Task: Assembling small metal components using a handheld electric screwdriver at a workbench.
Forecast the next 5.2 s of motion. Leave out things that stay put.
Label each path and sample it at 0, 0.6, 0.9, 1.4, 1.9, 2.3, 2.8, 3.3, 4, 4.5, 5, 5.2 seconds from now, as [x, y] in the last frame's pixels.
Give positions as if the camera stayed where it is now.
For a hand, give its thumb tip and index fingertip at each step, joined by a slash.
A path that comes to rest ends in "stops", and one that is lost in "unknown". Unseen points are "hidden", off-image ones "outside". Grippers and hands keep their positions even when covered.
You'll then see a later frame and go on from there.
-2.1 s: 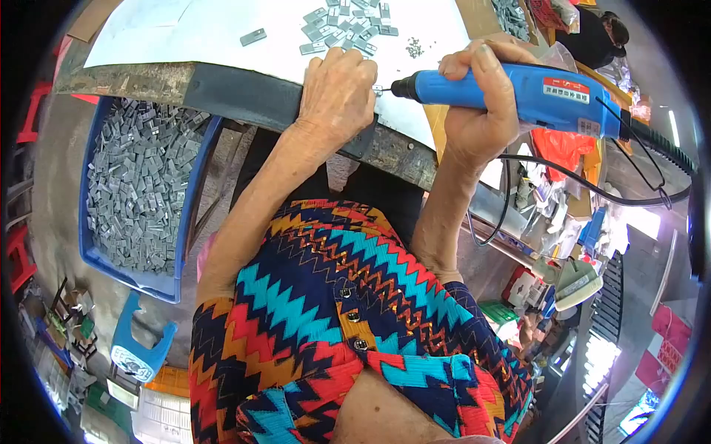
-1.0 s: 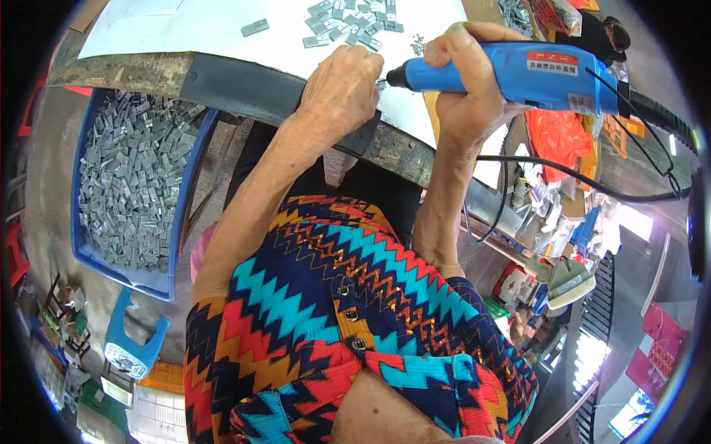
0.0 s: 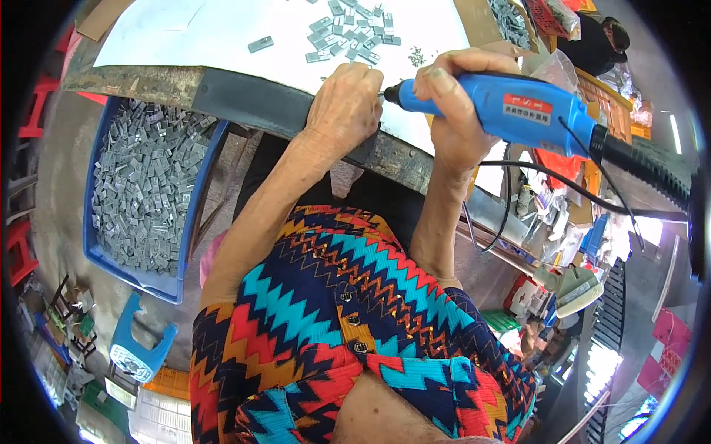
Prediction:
blue electric screwdriver: [494, 107] [516, 132] [530, 142] [527, 148] [537, 132] [523, 105] [527, 121] [528, 131] stops
small grey metal plate: [260, 44] [260, 44] [260, 44] [272, 42] [241, 36] [224, 32] [203, 29] stops
small grey metal plate: [379, 98] hidden hidden hidden [251, 34] [233, 33] [209, 33] stops
left hand: [371, 98]/[367, 93] [372, 102]/[370, 96] [364, 100]/[360, 91] [273, 48]/[267, 40] [249, 36]/[256, 25] [221, 32]/[227, 20] [384, 93]/[391, 72] [398, 94]/[395, 86] [392, 94]/[393, 89] [395, 97]/[396, 93] stops
right hand: [437, 76]/[459, 55] [461, 108]/[487, 75] [538, 142]/[553, 108] [527, 142]/[537, 109] [519, 99]/[537, 92] [490, 72]/[516, 59] [527, 93]/[536, 79] [538, 111]/[550, 95] [540, 116]/[550, 99] [535, 115]/[546, 96] [547, 124]/[557, 104] [548, 122]/[556, 104]

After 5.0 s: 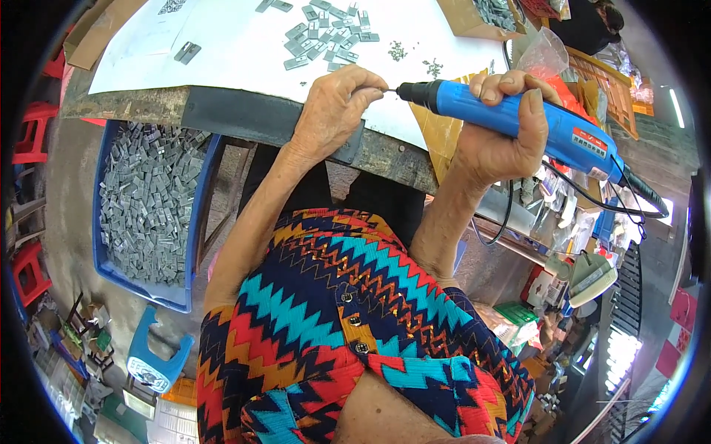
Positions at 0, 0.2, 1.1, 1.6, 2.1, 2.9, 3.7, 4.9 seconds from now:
blue electric screwdriver: [513, 117] [512, 116] [514, 119] [513, 120] [515, 123] [513, 120] [475, 66] [466, 59]
small grey metal plate: hidden hidden hidden hidden hidden [351, 85] [363, 95] [364, 95]
left hand: [378, 94]/[383, 90] [377, 95]/[382, 91] [382, 99]/[380, 90] [380, 99]/[381, 95] [381, 103]/[383, 94] [348, 85]/[345, 78] [358, 97]/[352, 88] [356, 97]/[350, 88]
right hand: [530, 101]/[539, 79] [531, 99]/[538, 79] [529, 102]/[539, 82] [529, 102]/[539, 83] [529, 104]/[540, 85] [514, 90]/[523, 71] [428, 27]/[443, 19] [409, 33]/[425, 16]

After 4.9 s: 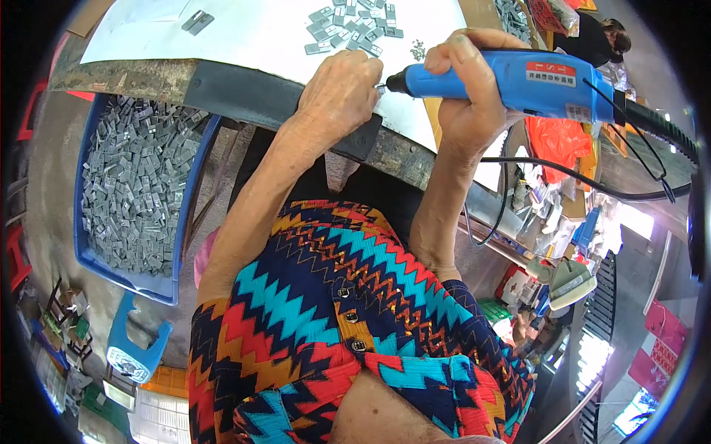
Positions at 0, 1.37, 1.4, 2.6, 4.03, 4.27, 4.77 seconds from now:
blue electric screwdriver: [509, 81] [502, 80] [503, 83] [544, 135] [533, 121] [534, 124] [538, 132]
small grey metal plate: [379, 90] [377, 88] [378, 90] [353, 81] [256, 43] stops
left hand: [373, 91]/[368, 81] [369, 89]/[364, 83] [370, 89]/[366, 83] [347, 82]/[340, 74] [398, 82]/[395, 66] [403, 81]/[402, 69] [404, 76]/[399, 75]
right hand: [461, 43]/[477, 29] [434, 52]/[455, 40] [437, 53]/[459, 42] [531, 98]/[546, 92] [539, 95]/[548, 87] [538, 101]/[549, 90] [552, 120]/[562, 105]

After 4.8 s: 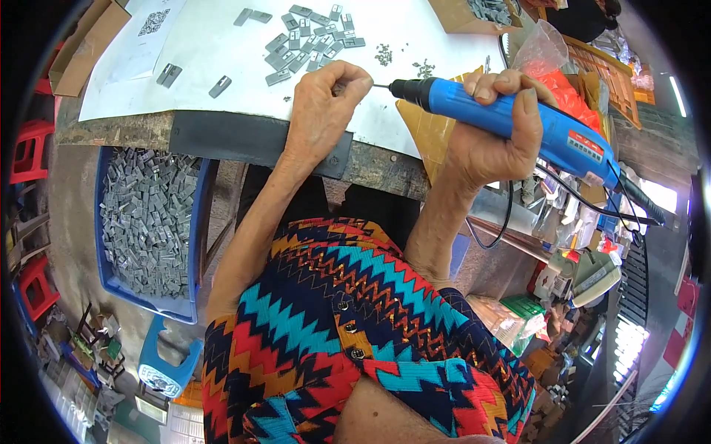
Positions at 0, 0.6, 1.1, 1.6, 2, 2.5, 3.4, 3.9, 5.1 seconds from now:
blue electric screwdriver: [511, 118] [517, 124] [515, 123] [512, 125] [512, 129] [515, 136] [504, 126] [477, 96] [455, 71]
small grey metal plate: hidden hidden hidden hidden hidden hidden [309, 88] [334, 96] [343, 102]
left hand: [368, 86]/[365, 86] [356, 74]/[367, 85] [357, 76]/[365, 90] [359, 77]/[365, 91] [359, 79]/[365, 95] [355, 86]/[364, 94] [303, 90]/[295, 85] [329, 100]/[325, 90] [334, 104]/[331, 96]
right hand: [525, 100]/[535, 79] [539, 110]/[554, 81] [536, 108]/[551, 75] [532, 110]/[548, 76] [532, 115]/[553, 84] [538, 123]/[557, 89] [517, 110]/[531, 78] [452, 61]/[471, 42] [397, 38]/[417, 14]

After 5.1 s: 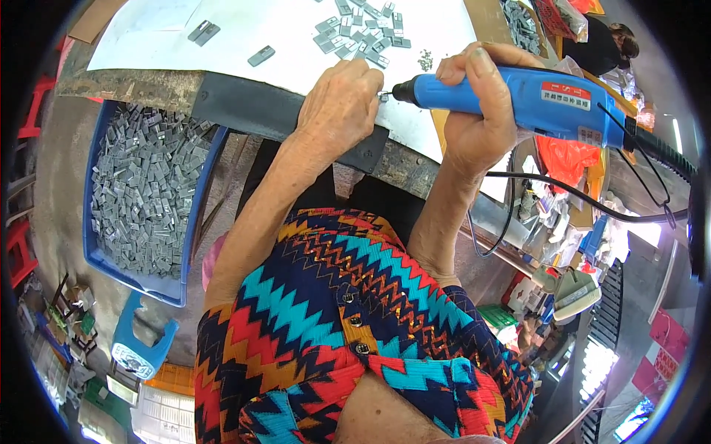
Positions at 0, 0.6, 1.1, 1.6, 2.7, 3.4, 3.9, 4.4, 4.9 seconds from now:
blue electric screwdriver: [517, 101] [511, 93] [509, 83] [501, 78] [530, 127] [534, 135] [539, 146] [540, 147] [545, 157]
small grey metal plate: [382, 98] [383, 97] [381, 97] [382, 98] [338, 82] [275, 53] stops
left hand: [371, 97]/[370, 89] [372, 98]/[371, 88] [369, 96]/[366, 94] [372, 97]/[370, 92] [336, 82]/[327, 75] [355, 80]/[362, 67] [389, 105]/[394, 95] [392, 108]/[397, 94] [396, 113]/[393, 107]
right hand: [475, 58]/[494, 40] [463, 51]/[480, 40] [450, 52]/[458, 39] [433, 56]/[449, 36] [504, 93]/[527, 81] [522, 105]/[539, 90] [541, 121]/[552, 102] [546, 132]/[552, 102] [564, 152]/[572, 123]

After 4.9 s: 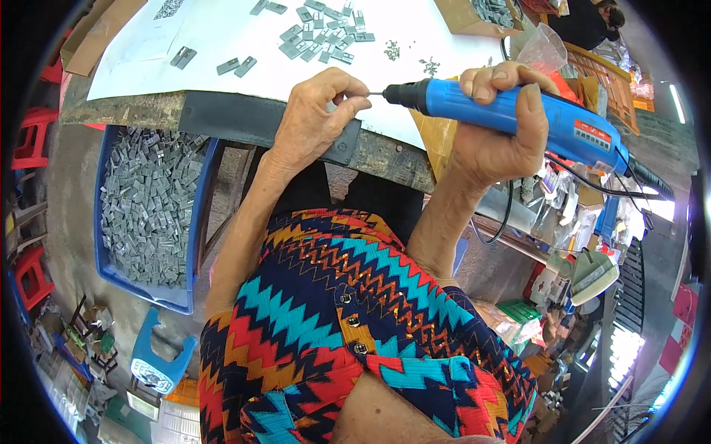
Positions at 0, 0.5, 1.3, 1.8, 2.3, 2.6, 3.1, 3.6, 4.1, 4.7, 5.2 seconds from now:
blue electric screwdriver: [511, 113] [513, 118] [510, 116] [509, 113] [515, 121] [517, 126] [515, 120] [492, 80] [478, 70] [470, 70] [465, 63]
small grey metal plate: [343, 57] [343, 57] [343, 57] [343, 57] [346, 60] [347, 61] [360, 87] [360, 94] stops
left hand: [365, 104]/[361, 99] [364, 104]/[365, 102] [363, 103]/[367, 100] [364, 106]/[361, 96] [349, 63]/[351, 50] [344, 58]/[350, 46] [356, 89]/[359, 81] [352, 94]/[351, 85] stops

